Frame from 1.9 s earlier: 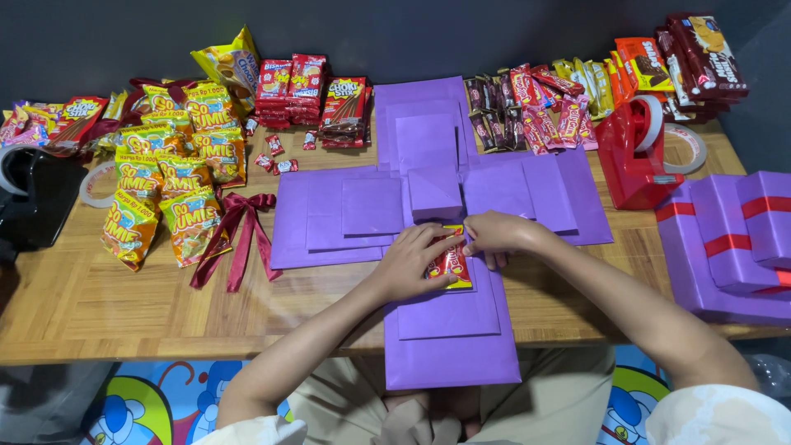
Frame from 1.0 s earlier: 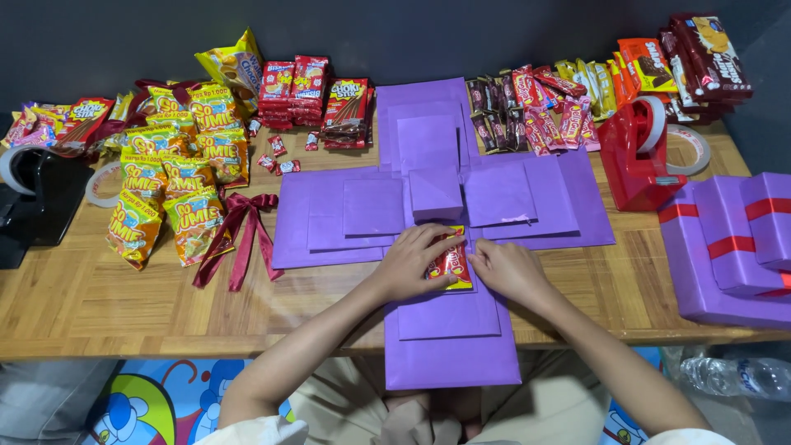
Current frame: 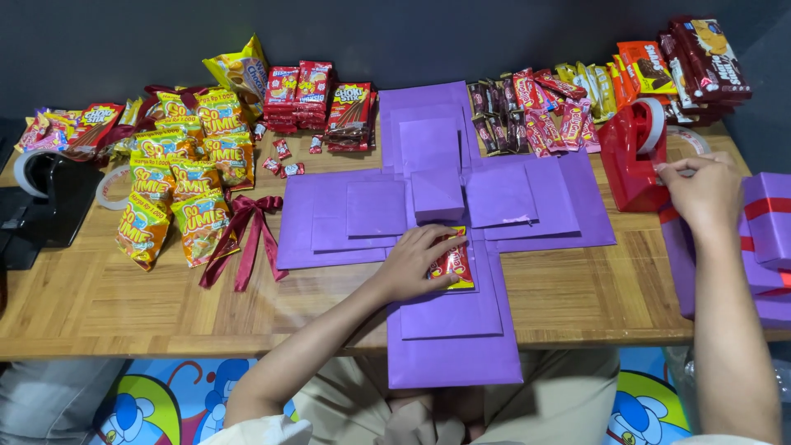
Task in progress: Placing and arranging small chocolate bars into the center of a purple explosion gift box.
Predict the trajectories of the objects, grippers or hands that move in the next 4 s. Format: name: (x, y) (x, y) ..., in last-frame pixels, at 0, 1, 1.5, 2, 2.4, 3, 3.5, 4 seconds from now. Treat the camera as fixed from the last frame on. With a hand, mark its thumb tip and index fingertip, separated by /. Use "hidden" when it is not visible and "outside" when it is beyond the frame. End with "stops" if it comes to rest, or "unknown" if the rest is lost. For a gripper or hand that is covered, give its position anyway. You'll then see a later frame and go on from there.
piece of clear tape: hidden (666, 181) (674, 189) (547, 200) (411, 205) (427, 218) (425, 213) hidden
left hand: (457, 276)/(464, 237) (458, 276)/(463, 238) (457, 277)/(464, 238) (456, 268)/(463, 232) (428, 242)/(426, 212) (431, 238)/(422, 214) (426, 227)/(425, 224) (403, 237)/(399, 237)
right hand: (665, 168)/(670, 175) (675, 191)/(676, 199) (672, 201)/(674, 211) (546, 196)/(541, 197) (442, 218)/(431, 213) (445, 219)/(437, 203) (441, 220)/(436, 200) (474, 189)/(487, 168)

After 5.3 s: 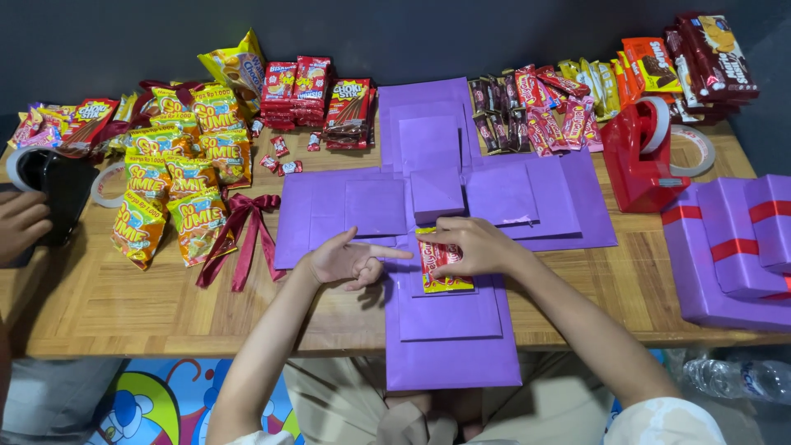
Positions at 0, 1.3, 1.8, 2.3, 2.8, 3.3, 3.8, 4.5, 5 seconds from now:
left hand: (350, 224)/(405, 255) (359, 232)/(409, 251) (360, 232)/(409, 253) (362, 232)/(409, 255) (359, 233)/(405, 256) (409, 250)/(409, 209) (414, 257)/(418, 201) (413, 250)/(420, 201) (434, 277)/(442, 240)
right hand: (434, 276)/(423, 240) (432, 277)/(422, 239) (432, 277)/(423, 239) (432, 275)/(432, 257) (430, 276)/(432, 259) (429, 278)/(431, 260) (430, 278)/(432, 260) (431, 257)/(440, 259) (455, 244)/(456, 241)

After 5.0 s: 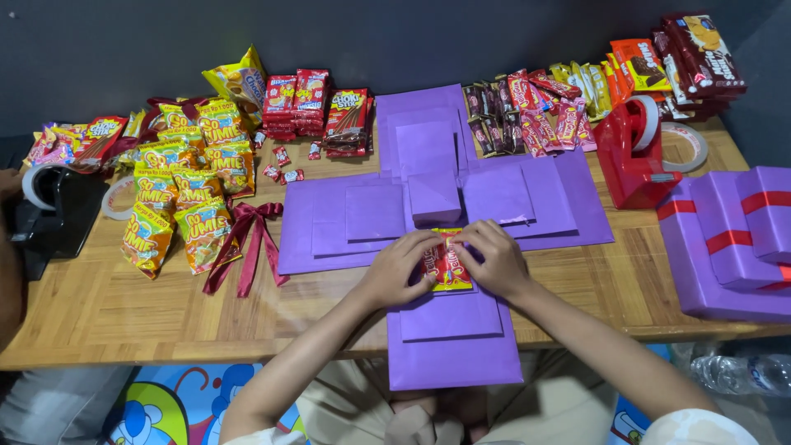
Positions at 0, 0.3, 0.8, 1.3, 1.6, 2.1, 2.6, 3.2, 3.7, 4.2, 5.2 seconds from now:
left hand: (434, 278)/(442, 241) (439, 274)/(434, 232) (438, 278)/(437, 234) (441, 278)/(438, 232) (441, 278)/(437, 232) (442, 280)/(438, 233) (444, 276)/(450, 235) (443, 275)/(452, 243) (409, 253)/(425, 217) (415, 255)/(413, 204) (417, 257)/(413, 211)
right hand: (454, 245)/(455, 242) (447, 268)/(449, 236) (443, 279)/(445, 239) (442, 280)/(441, 240) (462, 256)/(457, 256) (458, 261)/(455, 262) (477, 242)/(470, 239) (483, 263)/(470, 260) (494, 258)/(477, 254) (489, 254)/(472, 253) (479, 260)/(470, 265)

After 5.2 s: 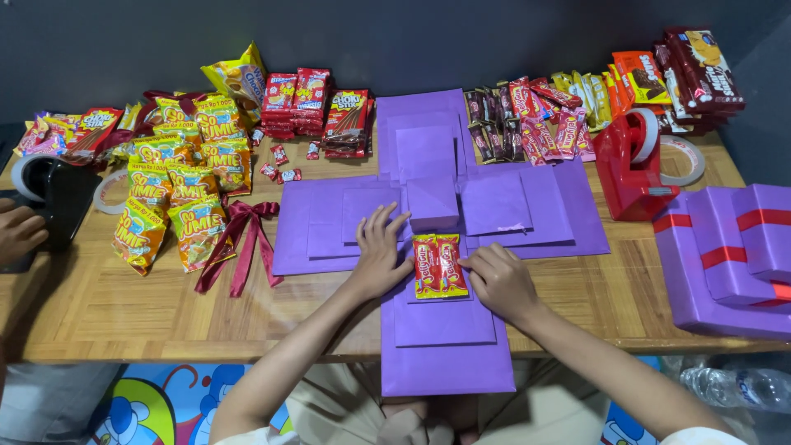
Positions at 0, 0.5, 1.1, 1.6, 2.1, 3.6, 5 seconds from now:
red chocolate bar: (556, 94) (556, 94) (556, 94) (556, 94) (556, 94) (536, 105) (420, 138)
left hand: (413, 260)/(410, 213) (430, 269)/(435, 236) (442, 275)/(433, 235) (438, 272)/(437, 244) (387, 185)/(393, 167) (413, 157)/(414, 144) (416, 149)/(413, 133)
right hand: (475, 264)/(466, 268) (451, 273)/(443, 237) (446, 280)/(439, 239) (453, 277)/(445, 265) (456, 271)/(445, 263) (545, 121)/(551, 105) (424, 134)/(427, 115)

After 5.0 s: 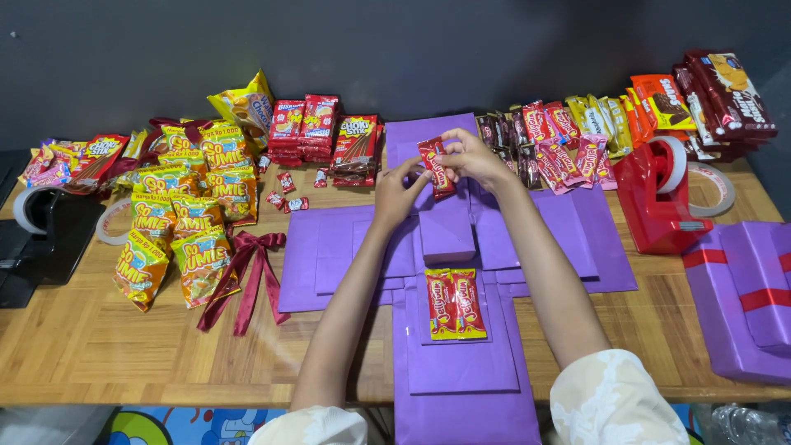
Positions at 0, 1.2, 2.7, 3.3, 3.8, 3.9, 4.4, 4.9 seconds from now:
red chocolate bar: (436, 167) (432, 185) stops
red chocolate bar: (535, 122) (535, 122) (535, 121) (522, 88) (455, 172) (454, 175) (453, 167) (466, 183)
left hand: (431, 175)/(427, 158) (430, 200)/(426, 171) (438, 208)/(429, 171) stops
right hand: (438, 158)/(441, 138) (438, 186)/(432, 159) (537, 132)/(551, 127) (530, 103)/(537, 91) (466, 173)/(453, 166) (469, 175)/(456, 162) (463, 176)/(462, 150) (468, 173)/(455, 167)

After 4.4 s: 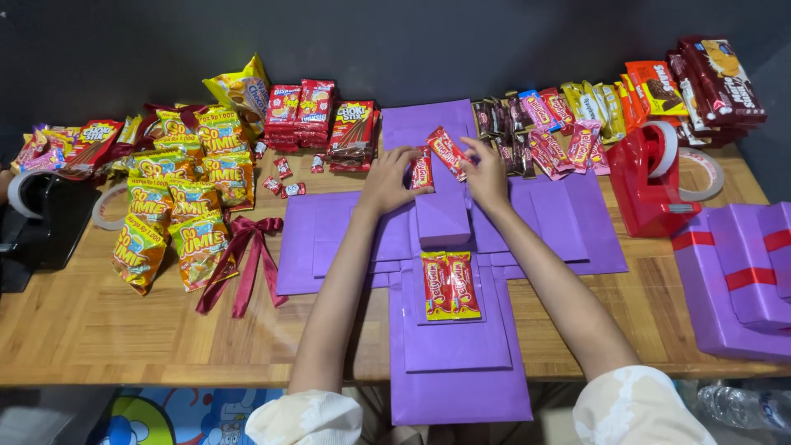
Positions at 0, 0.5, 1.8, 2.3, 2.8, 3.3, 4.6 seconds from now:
red chocolate bar: (447, 153) (460, 169) (445, 169) stops
left hand: (434, 192)/(422, 155) (434, 192)/(422, 156) (433, 190)/(425, 159) (433, 192)/(423, 161) (423, 171)/(420, 158) (429, 185)/(426, 162) (433, 192)/(427, 161)
right hand: (458, 163)/(457, 137) (463, 160)/(450, 153) (444, 179)/(442, 157) (441, 181)/(439, 160) (461, 167)/(456, 158) (447, 181)/(444, 163) (438, 186)/(436, 158)

